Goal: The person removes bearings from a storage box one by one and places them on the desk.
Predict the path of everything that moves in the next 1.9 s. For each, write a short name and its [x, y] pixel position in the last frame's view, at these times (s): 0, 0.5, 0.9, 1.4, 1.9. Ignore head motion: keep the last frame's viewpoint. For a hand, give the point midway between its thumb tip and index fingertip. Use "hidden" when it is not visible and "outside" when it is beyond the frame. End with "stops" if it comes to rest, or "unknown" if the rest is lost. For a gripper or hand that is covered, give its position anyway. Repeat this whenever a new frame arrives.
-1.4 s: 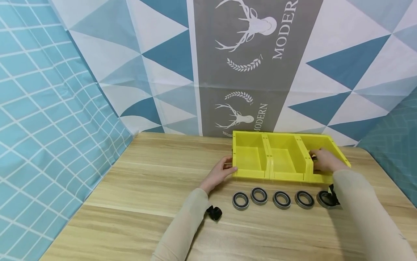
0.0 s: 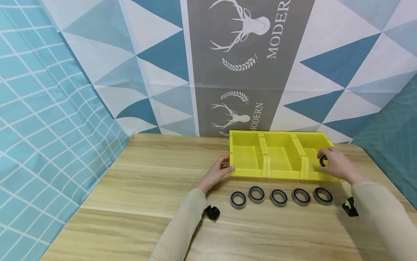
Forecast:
black and silver ball bearing: [324, 160] [328, 171] [332, 179] [338, 188] hidden
right hand: [317, 165] [322, 174] [325, 183] [331, 193] unknown

